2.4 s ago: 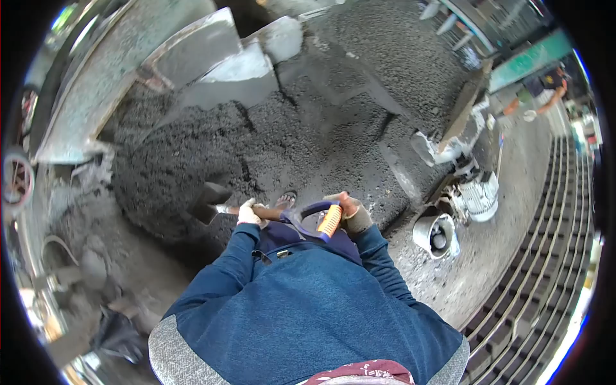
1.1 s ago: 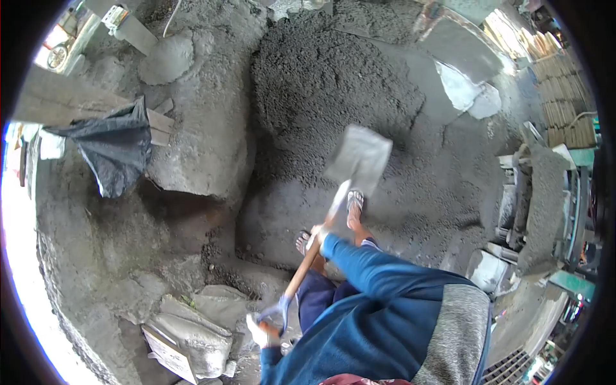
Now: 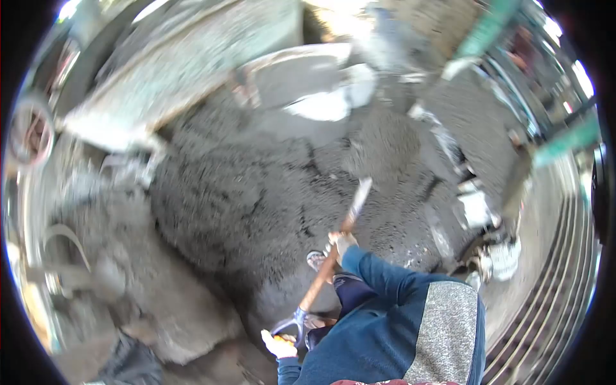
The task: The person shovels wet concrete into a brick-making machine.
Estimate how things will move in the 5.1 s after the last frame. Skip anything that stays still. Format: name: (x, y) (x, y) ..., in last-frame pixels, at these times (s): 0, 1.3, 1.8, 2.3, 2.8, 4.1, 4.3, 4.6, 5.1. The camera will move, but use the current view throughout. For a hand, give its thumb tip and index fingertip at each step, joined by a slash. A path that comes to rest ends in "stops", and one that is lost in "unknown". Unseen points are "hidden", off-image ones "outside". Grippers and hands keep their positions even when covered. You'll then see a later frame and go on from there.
shovel with wooden shaft and blue-orange D-grip: (341, 239) (444, 249) (329, 311) (387, 259) (460, 224) (454, 271) (480, 239) (508, 191) (534, 243)
left hand: (260, 333)/(277, 332) (293, 281)/(305, 284) (308, 272)/(312, 283) (420, 248)/(415, 254) (490, 217)/(487, 219) (491, 270)/(486, 269) (500, 237)/(497, 239) (516, 178)/(513, 179) (539, 218)/(534, 241)
right hand: (331, 232)/(332, 237) (412, 321)/(419, 315) (382, 345)/(392, 337) (394, 351)/(393, 351) (404, 346)/(400, 346) (355, 382)/(352, 381) (395, 358)/(390, 357) (474, 280)/(468, 278) unknown

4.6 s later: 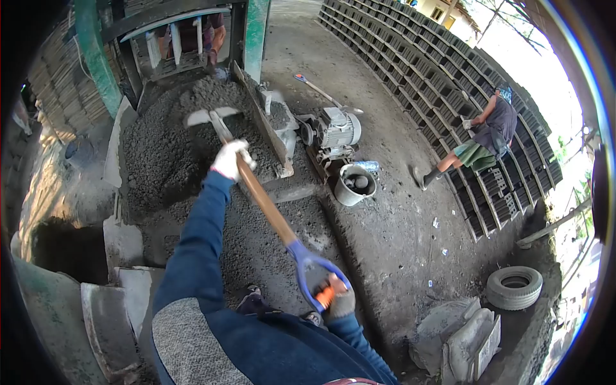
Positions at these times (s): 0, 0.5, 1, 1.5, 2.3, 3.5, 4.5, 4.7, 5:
shovel with wooden shaft and blue-orange D-grip: (250, 181) (325, 221) (225, 216) (210, 159) (249, 246) (285, 273) (327, 371) (369, 366) (329, 375)
left hand: (245, 141)/(244, 146) (296, 186)/(324, 205) (192, 196)/(248, 193) (193, 131)/(200, 139) (242, 235)/(243, 236) (278, 258)/(285, 259) (396, 384)/(394, 379) (440, 360)/(438, 357) (386, 382)/(387, 377)
right hand: (334, 278)/(329, 282) (507, 301)/(513, 280) (564, 69)/(569, 71) (363, 199)/(371, 200) (326, 255)/(326, 257) (315, 226)/(311, 239) (310, 370)/(312, 370) (375, 373)/(376, 372) (331, 377)/(333, 376)

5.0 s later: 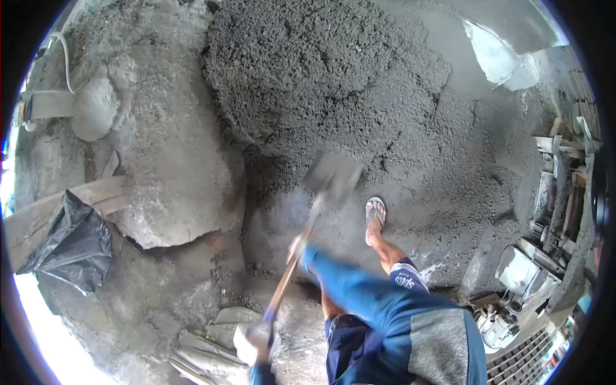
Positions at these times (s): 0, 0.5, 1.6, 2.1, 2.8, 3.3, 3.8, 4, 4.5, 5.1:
shovel with wooden shaft and blue-orange D-grip: (300, 245) (381, 228) (375, 255) (334, 232) (481, 244) hidden (476, 289) (368, 267) (385, 221) (460, 264)
left hand: (257, 321)/(263, 322) (280, 312)/(294, 320) (272, 331)/(282, 344) (283, 317)/(290, 318) (298, 317)/(320, 326) unknown
right hand: (292, 244)/(292, 247) (370, 222)/(374, 219) (358, 244)/(359, 249) (319, 232)/(320, 234) (473, 237)/(474, 241) unknown

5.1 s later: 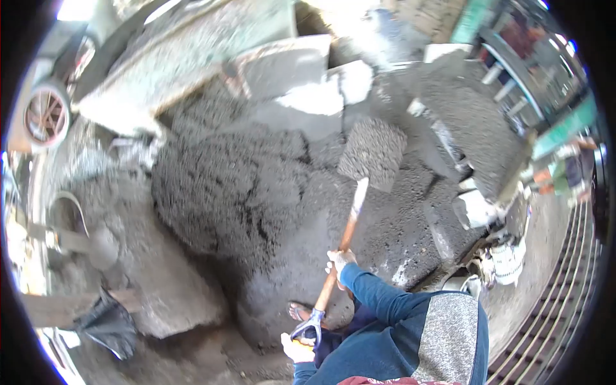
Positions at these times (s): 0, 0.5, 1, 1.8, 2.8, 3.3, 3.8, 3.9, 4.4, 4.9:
shovel with wooden shaft and blue-orange D-grip: (345, 243) (481, 90) (449, 172) (245, 316) (183, 317) (157, 341) (159, 354) (160, 354) (164, 353) (169, 352)
left hand: (280, 334)/(295, 337) (451, 153)/(433, 140) (331, 296)/(334, 291) (261, 376)/(252, 368) (168, 319)/(171, 320) (145, 342)/(152, 340) (148, 350)/(156, 348) (146, 352)/(153, 351) (203, 315)/(205, 319) (162, 344)/(163, 335)
right hand: (328, 251)/(333, 249) (468, 66)/(468, 78) (426, 179)/(427, 182) (249, 293)/(253, 299) (212, 267)/(211, 264) (38, 275)/(36, 272) unknown

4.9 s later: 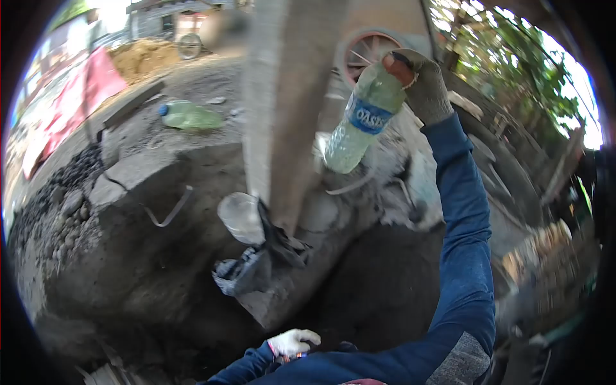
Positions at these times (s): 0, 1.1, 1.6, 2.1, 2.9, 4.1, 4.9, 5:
shovel with wooden shaft and blue-orange D-grip: (300, 357) hidden (373, 357) (387, 361) (379, 352) (429, 351) outside outside
plastic water bottle with blue label: (364, 117) (446, 374) outside outside outside outside hidden hidden
left hand: (309, 348)/(317, 344) (410, 359)/(408, 369) (383, 361)/(373, 357) (377, 369)/(374, 370) (371, 361)/(369, 362) (423, 352)/(422, 353) outside outside
right hand: (385, 64)/(385, 64) (435, 375)/(460, 366) (430, 384)/(426, 384) outside outside outside unknown

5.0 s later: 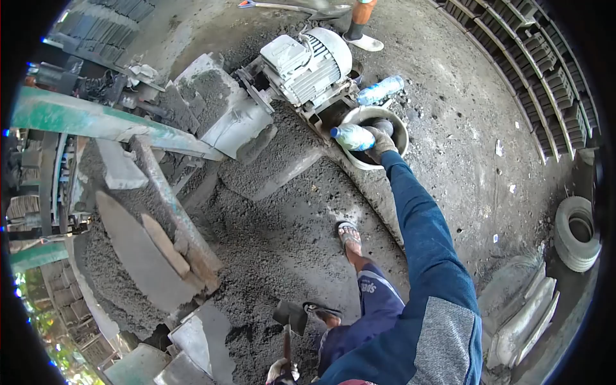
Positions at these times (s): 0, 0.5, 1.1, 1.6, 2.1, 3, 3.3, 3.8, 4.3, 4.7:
shovel with wooden shaft and blue-orange D-grip: (287, 346) (280, 366) outside (262, 369) (138, 347) (294, 360) (186, 348) outside hidden outside
left hand: (284, 362)/(289, 360) (277, 365)/(284, 363) (253, 381)/(261, 382) outside (113, 303)/(117, 303) outside (163, 334)/(164, 334) outside outside outside
right hand: (367, 148)/(364, 129) (339, 251)/(335, 227) outside (418, 381)/(417, 383) outside outside outside unknown

